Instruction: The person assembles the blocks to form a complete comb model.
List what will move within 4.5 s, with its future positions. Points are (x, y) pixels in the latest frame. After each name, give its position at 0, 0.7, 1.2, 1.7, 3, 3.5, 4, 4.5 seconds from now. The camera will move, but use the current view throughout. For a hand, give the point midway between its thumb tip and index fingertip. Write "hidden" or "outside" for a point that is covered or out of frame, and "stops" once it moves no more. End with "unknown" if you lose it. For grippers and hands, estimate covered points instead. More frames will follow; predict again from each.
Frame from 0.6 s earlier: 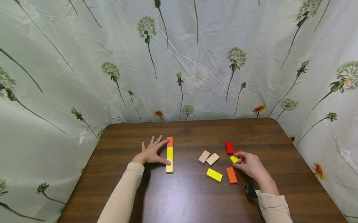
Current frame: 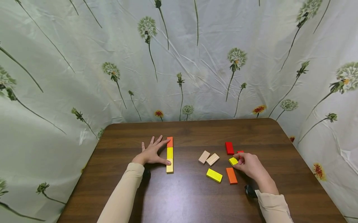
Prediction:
small yellow cube block: (233, 161) (232, 162) (232, 161) (232, 161) (222, 159) (212, 163) (203, 168) (196, 172)
right hand: (233, 164) (233, 165) (233, 165) (233, 164) (224, 163) (213, 167) (205, 172) (197, 176)

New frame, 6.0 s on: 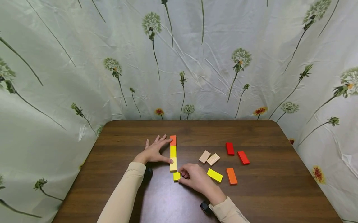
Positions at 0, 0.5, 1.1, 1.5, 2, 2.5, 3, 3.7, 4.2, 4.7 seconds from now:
right hand: (177, 179) (175, 179) (174, 178) (174, 177) (174, 177) (173, 177) (174, 177) (174, 177) (185, 172) (203, 170)

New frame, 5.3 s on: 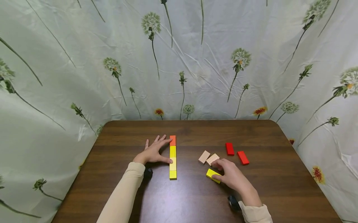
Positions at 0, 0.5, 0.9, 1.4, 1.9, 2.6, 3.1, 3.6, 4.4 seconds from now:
yellow rectangular block: (213, 175) (214, 175) (213, 176) (212, 179) (210, 179) (210, 179) (208, 180) (200, 180) (183, 187)
right hand: (211, 174) (211, 178) (211, 182) (212, 185) (210, 184) (210, 183) (208, 183) (201, 183) (183, 190)

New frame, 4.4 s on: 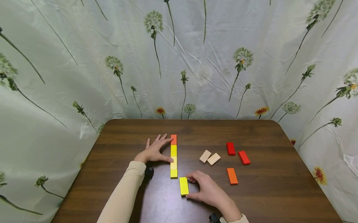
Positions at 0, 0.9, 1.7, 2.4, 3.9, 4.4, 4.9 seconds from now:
yellow rectangular block: (184, 186) (177, 189) (176, 188) (174, 186) stops
right hand: (184, 189) (177, 194) (175, 192) (174, 191) (173, 188) (173, 188) (179, 185)

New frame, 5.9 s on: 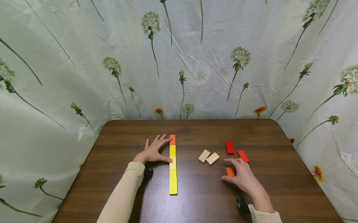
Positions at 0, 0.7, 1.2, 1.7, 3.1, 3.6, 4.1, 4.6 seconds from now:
orange rectangular block: (230, 173) (230, 173) (231, 175) (231, 175) (218, 177) (201, 185) (184, 201) (177, 209)
right hand: (222, 171) (229, 176) (228, 177) (231, 177) (218, 179) (201, 188) (183, 205) (177, 213)

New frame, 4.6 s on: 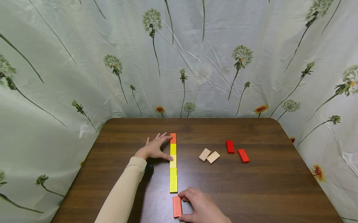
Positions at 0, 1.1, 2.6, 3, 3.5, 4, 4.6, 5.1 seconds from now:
right hand: (178, 211) (172, 209) (173, 201) (172, 202) (172, 202) (170, 203) (193, 175) (207, 156)

